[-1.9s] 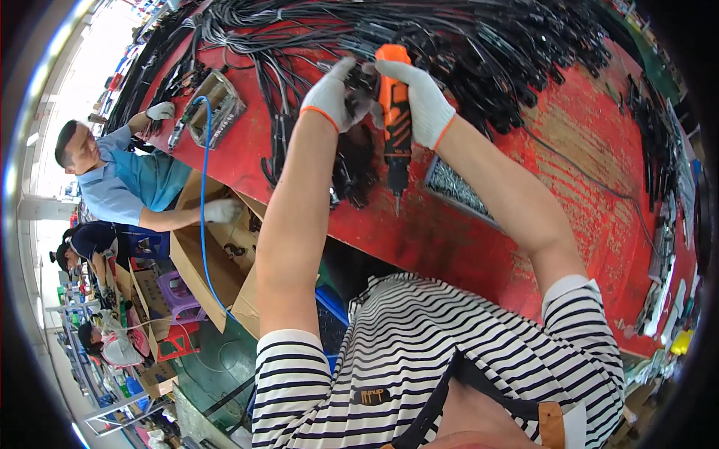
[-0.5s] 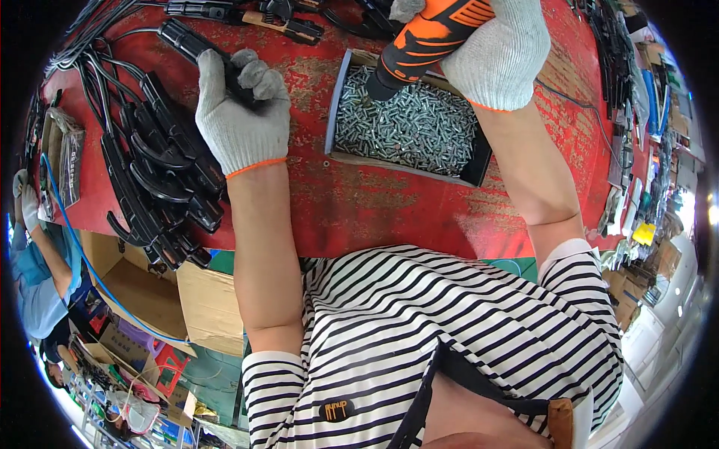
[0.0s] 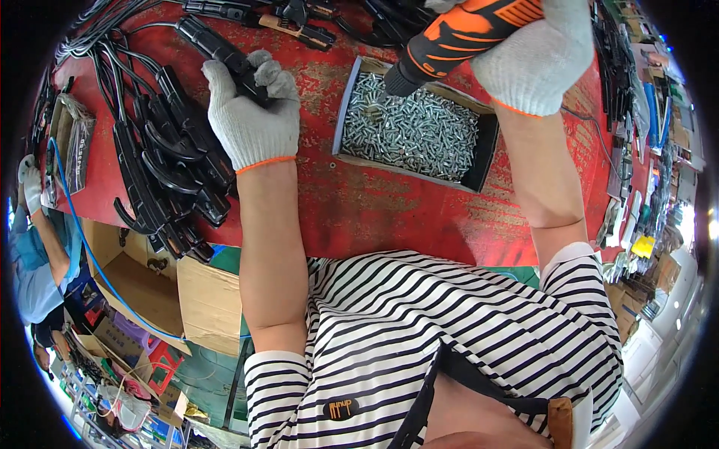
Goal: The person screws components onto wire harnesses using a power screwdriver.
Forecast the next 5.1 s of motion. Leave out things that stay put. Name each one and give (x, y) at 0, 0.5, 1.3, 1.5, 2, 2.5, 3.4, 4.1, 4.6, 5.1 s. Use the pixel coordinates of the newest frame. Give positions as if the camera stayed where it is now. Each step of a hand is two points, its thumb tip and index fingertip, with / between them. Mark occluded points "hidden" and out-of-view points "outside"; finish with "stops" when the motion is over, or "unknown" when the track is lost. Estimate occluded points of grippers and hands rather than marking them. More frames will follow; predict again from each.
orange and black power screwdriver: (466, 31) (476, 7) outside outside (232, 8) (228, 9) (225, 16) (226, 14) (227, 13) (232, 17)

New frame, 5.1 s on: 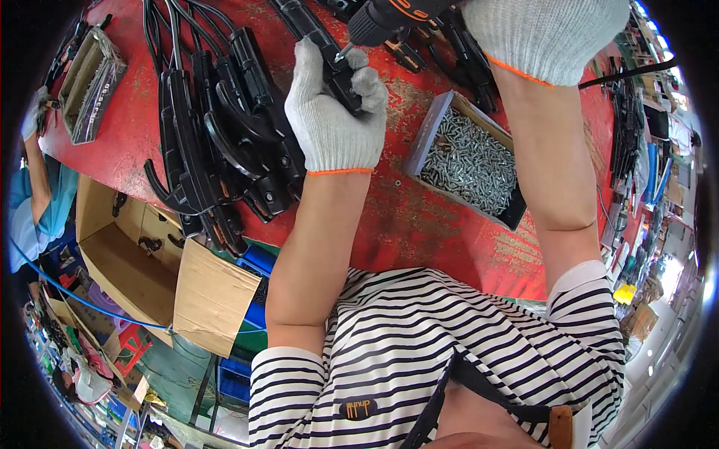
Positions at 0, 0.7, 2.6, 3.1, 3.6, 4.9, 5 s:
orange and black power screwdriver: (400, 13) (414, 10) (611, 109) (623, 140) (641, 152) (536, 89) (476, 84)
black electrode holder with cable: (321, 49) (328, 48) (327, 43) (327, 73) (374, 102) stops
black electrode holder with cable: hidden hidden (387, 23) (387, 23) (387, 23) (307, 3) outside
left hand: (292, 49)/(339, 51) (299, 49)/(341, 49) (303, 46)/(338, 48) (352, 78)/(295, 64) (338, 58)/(331, 29) outside outside

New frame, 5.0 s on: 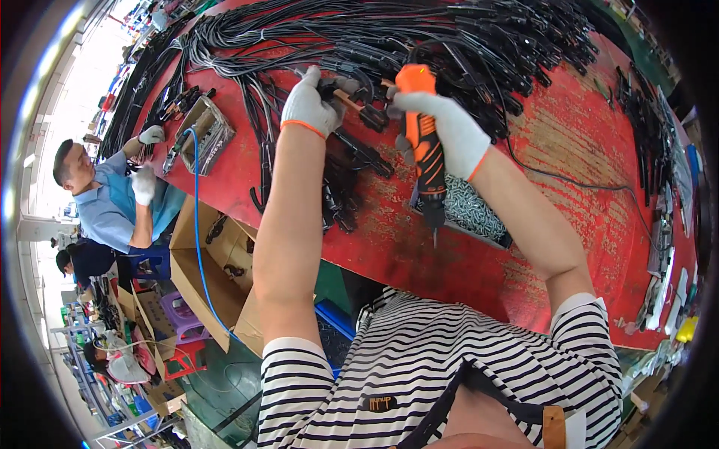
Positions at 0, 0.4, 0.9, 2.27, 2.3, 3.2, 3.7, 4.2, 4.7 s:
orange and black power screwdriver: (424, 135) (413, 152) (419, 150) (423, 151) (424, 151) (472, 144) (495, 125) (475, 139) (471, 144)
black electrode holder with cable: (346, 98) (349, 101) (356, 116) (369, 109) (369, 109) (345, 122) (345, 132) (351, 133) (352, 133)
left hand: (309, 70)/(322, 74) (320, 81)/(336, 82) (324, 102)/(337, 104) (353, 98)/(366, 102) (355, 98)/(369, 101) (345, 115)/(352, 105) (327, 126)/(353, 134) (335, 125)/(356, 135) (336, 124)/(355, 133)
right hand: (399, 98)/(395, 101) (392, 115)/(378, 114) (401, 108)/(386, 117) (413, 98)/(392, 107) (413, 96)/(392, 106) (477, 85)/(436, 84) (508, 74)/(503, 49) (483, 99)/(479, 72) (487, 94)/(482, 68)

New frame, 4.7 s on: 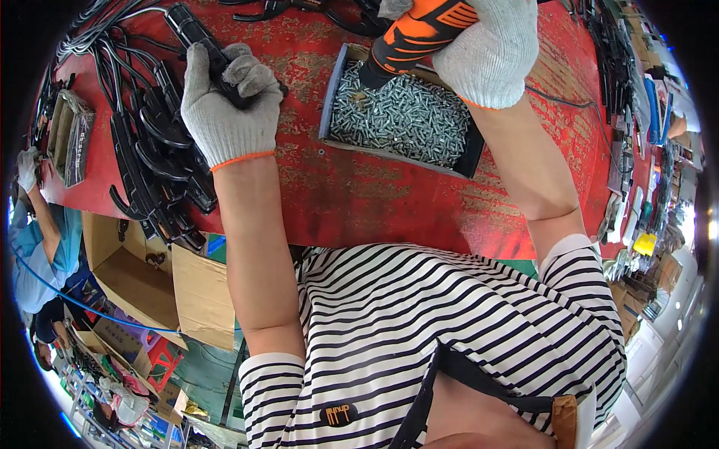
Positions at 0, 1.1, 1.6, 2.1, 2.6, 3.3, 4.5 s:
orange and black power screwdriver: (425, 31) outside outside outside (187, 5) outside (660, 94)
black electrode holder with cable: (210, 56) (210, 51) (210, 50) (211, 49) (219, 48) (198, 56) (251, 85)
left hand: (187, 52)/(218, 55) (187, 59)/(232, 53) (184, 61)/(228, 52) (187, 58)/(233, 54) (199, 54)/(229, 53) (184, 54)/(193, 37) outside

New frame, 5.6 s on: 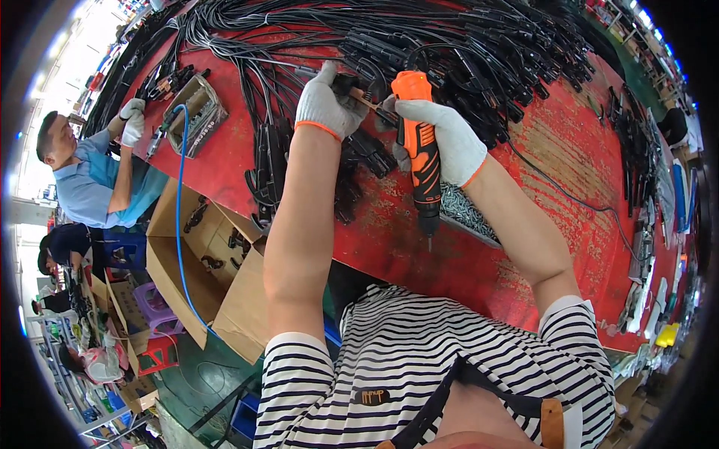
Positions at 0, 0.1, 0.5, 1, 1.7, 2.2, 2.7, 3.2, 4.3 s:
orange and black power screwdriver: (419, 140) (419, 142) (420, 137) (423, 137) (419, 143) (417, 150) (505, 131) (492, 142) (481, 85)
black electrode holder with cable: (354, 93) (355, 94) (351, 92) (359, 90) (355, 94) (345, 97) (333, 123) (338, 122) (329, 117)
left hand: (326, 65)/(338, 74) (327, 67)/(340, 76) (310, 70)/(323, 72) (335, 73)/(351, 78) (354, 83)/(372, 86) (351, 88)/(362, 88) (319, 107)/(340, 103) (328, 105)/(338, 103) (308, 112)/(337, 122)
right hand: (399, 107)/(389, 107) (396, 113)/(391, 113) (406, 93)/(392, 99) (420, 79)/(400, 90) (417, 83)/(399, 96) (415, 91)/(389, 102) (552, 72)/(535, 60) (514, 114)/(505, 101) (566, 26)/(539, 21)

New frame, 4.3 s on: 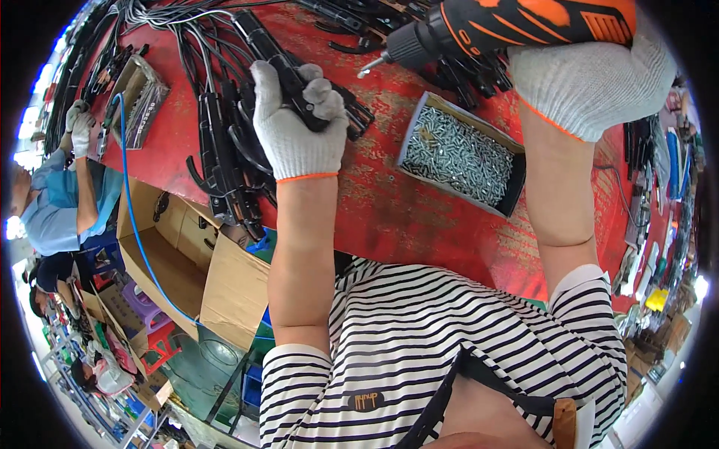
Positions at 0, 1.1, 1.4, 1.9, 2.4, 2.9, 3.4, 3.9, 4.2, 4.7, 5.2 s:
orange and black power screwdriver: (517, 22) outside outside outside (297, 27) outside (644, 139) (648, 141) (638, 131) (438, 84) (398, 74)
black electrode holder with cable: (281, 70) (282, 71) (283, 70) (286, 69) (285, 71) (267, 76) (284, 104) hidden hidden hidden hidden
black electrode holder with cable: hidden hidden hidden hidden hidden hidden (373, 25) (347, 34) (338, 22) (290, 18) (310, 13)
left hand: (253, 68)/(292, 74) (261, 70)/(292, 76) (261, 70)/(292, 78) (266, 68)/(292, 75) (272, 68)/(289, 72) (261, 69)/(260, 58) (318, 108)/(289, 99) (345, 11)/(332, 28) (323, 2)/(326, 12) outside/(265, 7) outside

